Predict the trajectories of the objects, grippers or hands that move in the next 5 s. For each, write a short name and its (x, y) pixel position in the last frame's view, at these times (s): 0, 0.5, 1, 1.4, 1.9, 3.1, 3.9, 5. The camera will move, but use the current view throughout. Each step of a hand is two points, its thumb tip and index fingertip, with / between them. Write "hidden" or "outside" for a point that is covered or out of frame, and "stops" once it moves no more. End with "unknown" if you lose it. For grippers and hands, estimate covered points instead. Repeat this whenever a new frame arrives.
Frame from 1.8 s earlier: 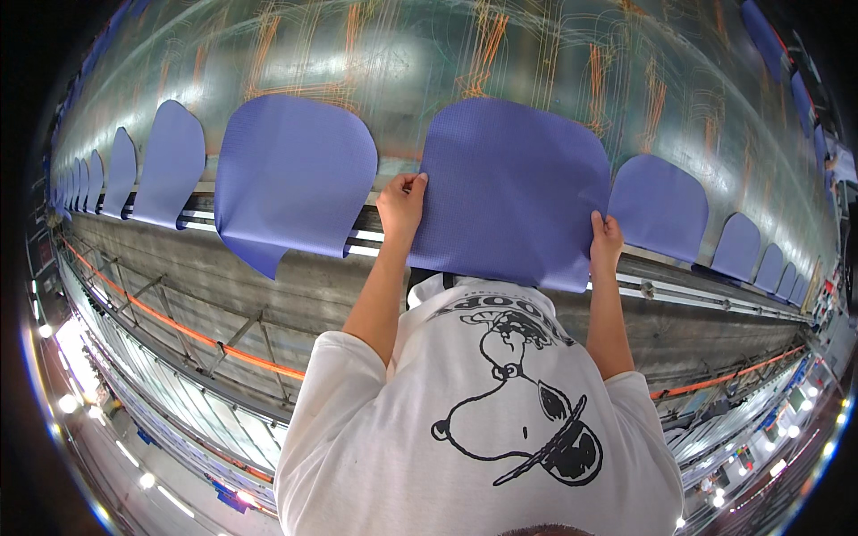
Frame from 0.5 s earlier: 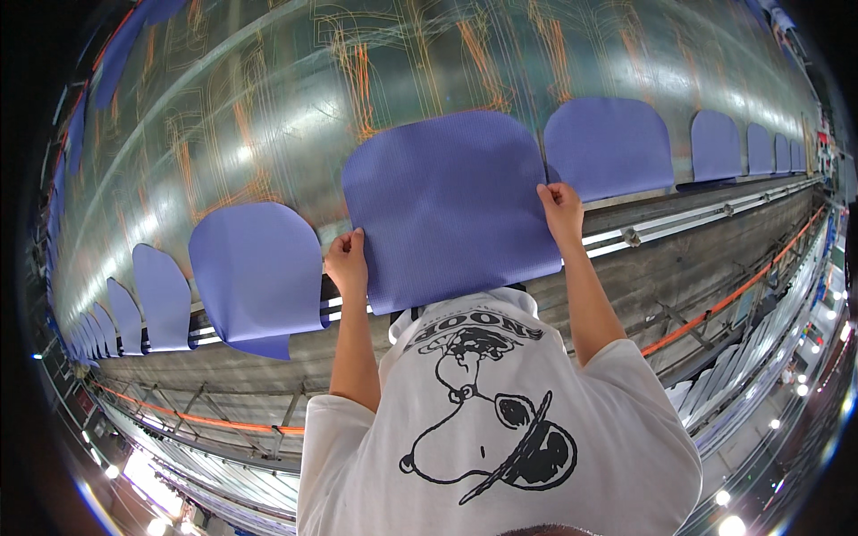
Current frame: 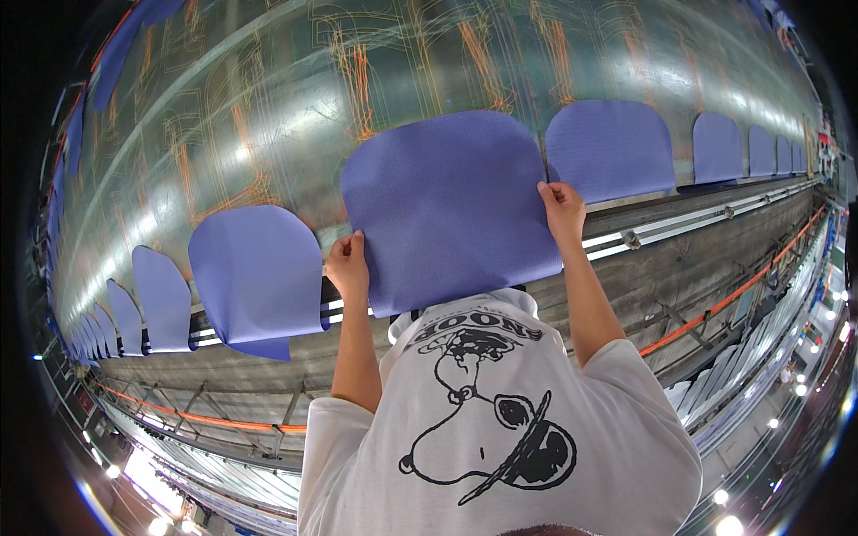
left hand: (358, 232)/(355, 240) (356, 232)/(353, 239) (354, 231)/(352, 239) (352, 230)/(351, 240) (357, 230)/(355, 236) (357, 229)/(356, 237) (356, 228)/(355, 235) (424, 170)/(420, 145)
right hand: (541, 184)/(546, 190) (540, 183)/(545, 190) (535, 187)/(542, 191) (534, 187)/(541, 192) (537, 184)/(546, 189) (538, 183)/(546, 190) (537, 182)/(545, 189) (440, 162)/(439, 136)

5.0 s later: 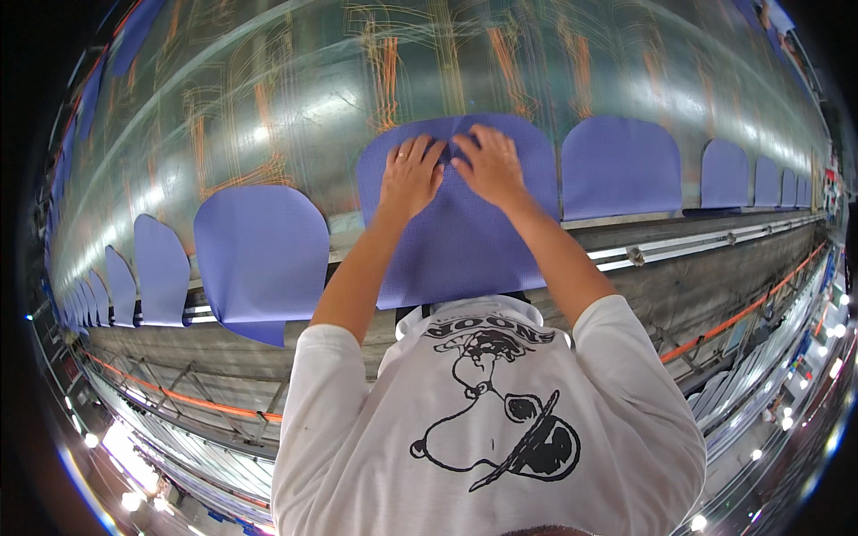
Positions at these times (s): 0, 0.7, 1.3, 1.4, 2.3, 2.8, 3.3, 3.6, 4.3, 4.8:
purple rounded mat: (459, 208) (458, 197) (456, 176) stops
purple rounded mat: (261, 256) (261, 256) (261, 256) (261, 256) (255, 281) (246, 273) (268, 238) stops
left hand: (442, 168)/(441, 142) (440, 229)/(438, 174) (350, 258)/(342, 249) (290, 285)/(286, 278) (213, 307)/(219, 307) (204, 296)/(210, 296) (219, 248)/(224, 251) stops
right hand: (459, 161)/(460, 136) (486, 222)/(474, 173) (513, 237)/(523, 225) (498, 244)/(505, 228) (339, 308)/(346, 299) (329, 277)/(339, 271) (336, 224)/(349, 222) (350, 226)/(359, 225) (345, 225)/(358, 224) (339, 222)/(352, 223)

